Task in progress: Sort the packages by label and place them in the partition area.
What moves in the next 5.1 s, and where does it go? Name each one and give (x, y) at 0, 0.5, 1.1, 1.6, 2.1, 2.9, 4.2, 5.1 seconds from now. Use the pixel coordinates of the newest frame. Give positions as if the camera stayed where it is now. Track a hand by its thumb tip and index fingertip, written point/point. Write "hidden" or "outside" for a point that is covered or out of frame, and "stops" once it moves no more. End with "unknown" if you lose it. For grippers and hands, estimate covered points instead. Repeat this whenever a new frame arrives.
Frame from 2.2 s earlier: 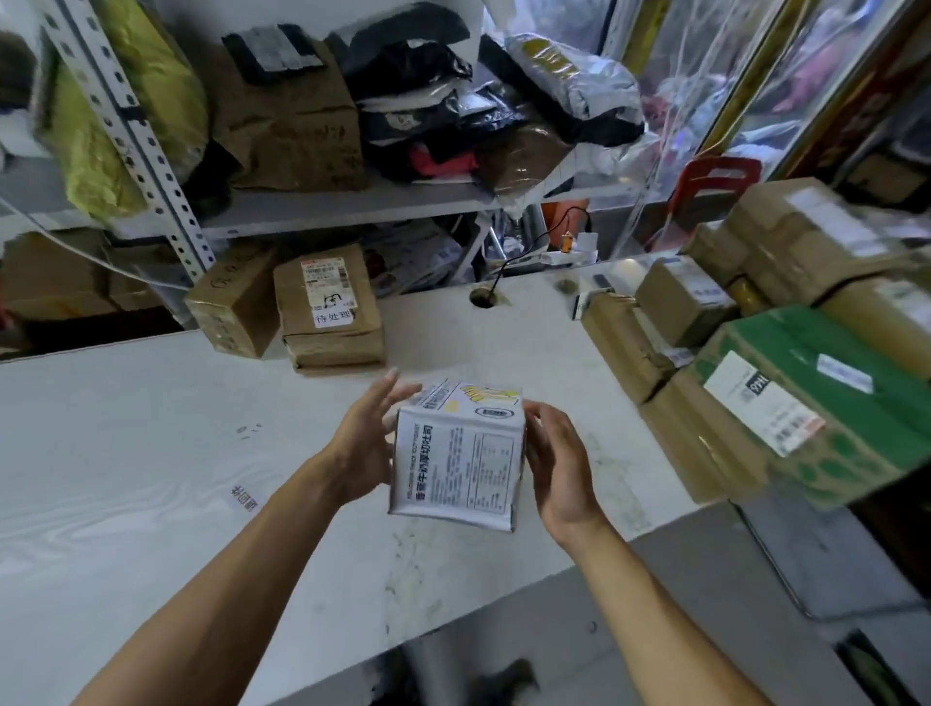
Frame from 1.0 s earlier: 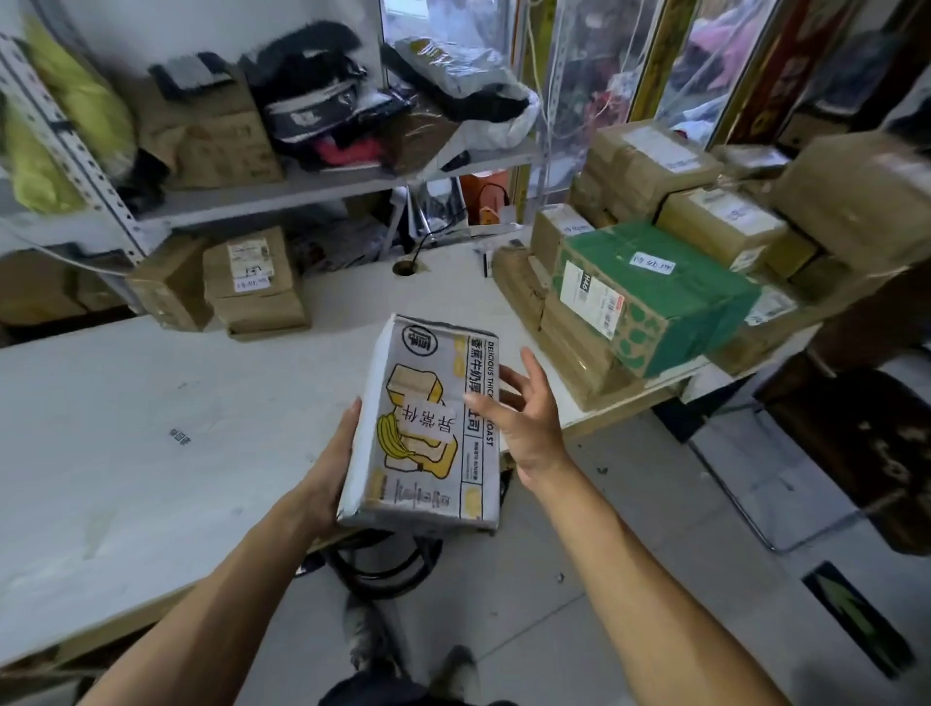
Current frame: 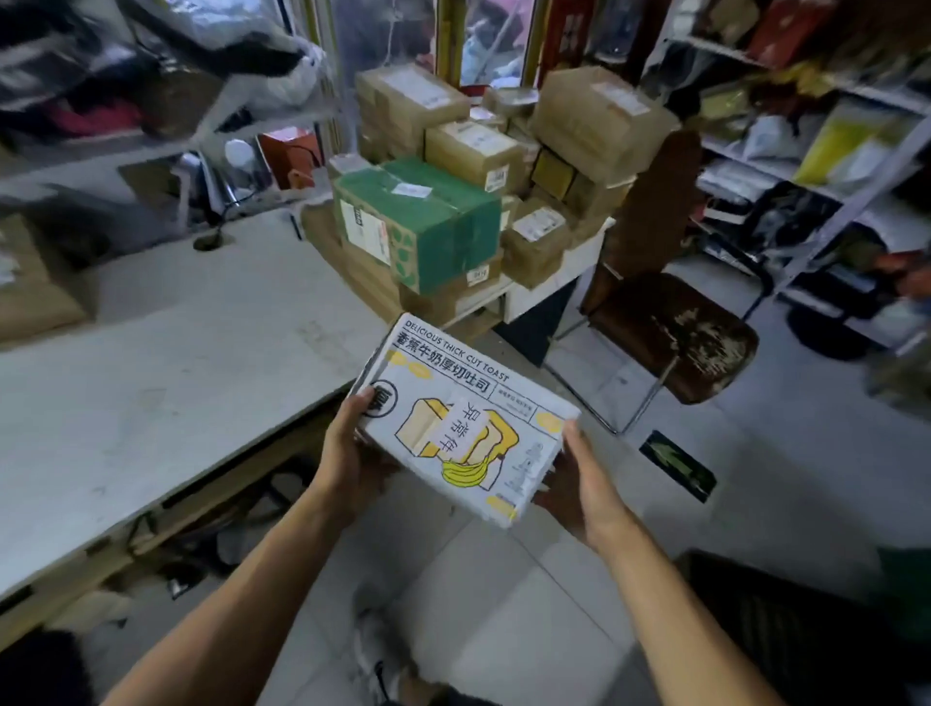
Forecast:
white toast box with banana print: (463, 419) (645, 403) (748, 274) (760, 64) (662, 29) (641, 45) hidden hidden
left hand: (375, 389)/(402, 399) (533, 348)/(560, 376) (760, 237)/(751, 259) (708, 50)/(734, 63) (657, 3)/(626, 13) (629, 21)/(644, 25) (360, 362)/(297, 355) outside
right hand: (554, 417)/(525, 415) (725, 387)/(670, 380) (832, 253)/(796, 253) (816, 48)/(778, 53) (689, 11)/(666, 18) (656, 11)/(628, 25) (383, 303)/(341, 290) (88, 302)/(51, 296)

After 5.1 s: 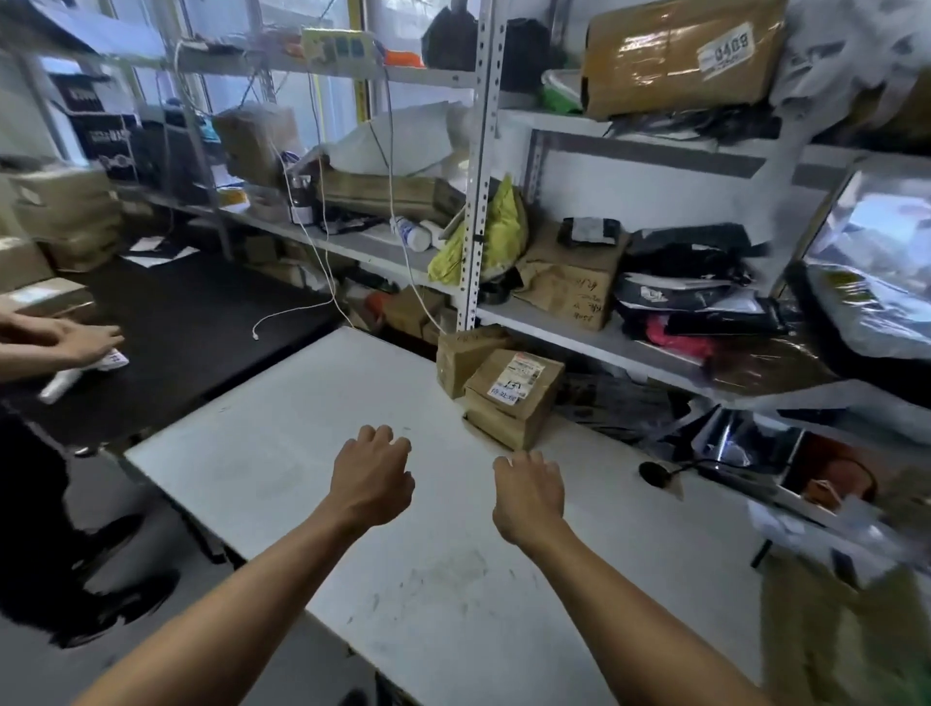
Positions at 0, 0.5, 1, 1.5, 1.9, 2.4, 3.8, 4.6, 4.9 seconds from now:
taped brown box with printed side: (468, 358) (468, 358) (479, 347) (437, 356) (450, 374) (473, 488) (466, 622) (798, 592) outside
left hand: (408, 470)/(401, 450) (418, 360)/(420, 339) (461, 360)/(465, 333) (411, 326)/(414, 328) (389, 375)/(412, 394) (431, 463)/(444, 471) (373, 651)/(437, 631) (675, 553)/(676, 560) (896, 705)/outside
right hand: (510, 500)/(500, 470) (467, 384)/(472, 367) (466, 377)/(472, 365) (457, 370)/(461, 366) (465, 342)/(468, 365) (507, 461)/(535, 486) (470, 694)/(549, 665) outside outside

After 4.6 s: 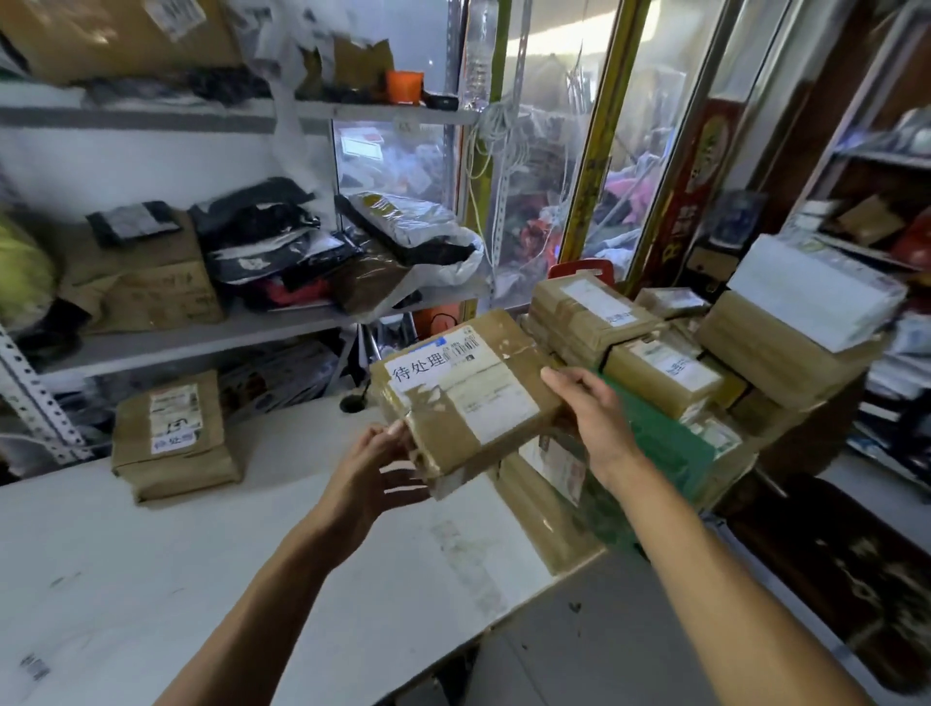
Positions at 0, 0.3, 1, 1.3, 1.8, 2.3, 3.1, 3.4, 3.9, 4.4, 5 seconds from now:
taped brown box with printed side: (465, 397) (557, 389) (605, 405) (600, 401) (618, 407) stops
brown box with handwritten label: (175, 435) (175, 435) (175, 435) (175, 435) (175, 435) (175, 435) (191, 452) (204, 451) (334, 401) (441, 315) (515, 325)
left hand: (410, 427)/(410, 435) (519, 410)/(518, 423) (589, 423)/(574, 444) (544, 417)/(548, 427) (517, 410)/(523, 417) (220, 447)/(228, 452) (111, 437)/(118, 457) (158, 439)/(159, 437) (286, 393)/(291, 379) (404, 318)/(405, 311) (487, 323)/(482, 307)
right hand: (541, 374)/(545, 387) (635, 355)/(633, 361) (654, 379)/(669, 353) (626, 359)/(633, 342) (600, 358)/(614, 349) (278, 432)/(284, 422) (236, 421)/(254, 419) (235, 424)/(231, 424) (361, 399)/(364, 390) (459, 307)/(469, 294) (537, 321)/(552, 319)

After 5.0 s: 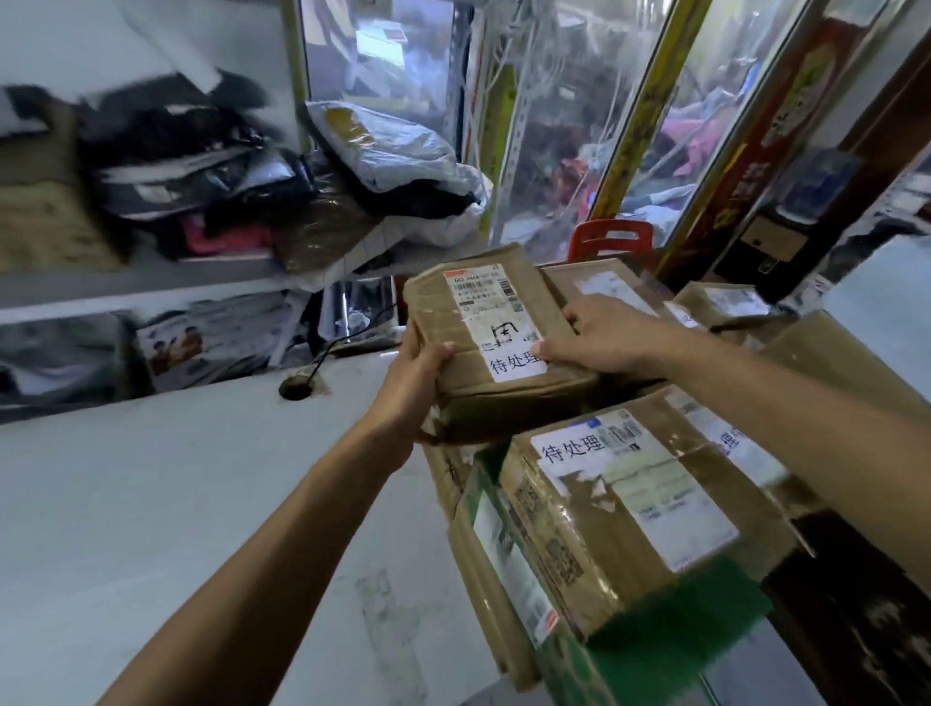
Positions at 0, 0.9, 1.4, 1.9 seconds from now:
brown box with handwritten label: (496, 339) (482, 283) (660, 262) (715, 471)
left hand: (446, 341)/(445, 312) (445, 277)/(443, 281) (677, 235)/(653, 289) outside/(678, 487)
right hand: (525, 346)/(552, 340) (550, 256)/(577, 286) outside/(910, 239) outside/(870, 459)

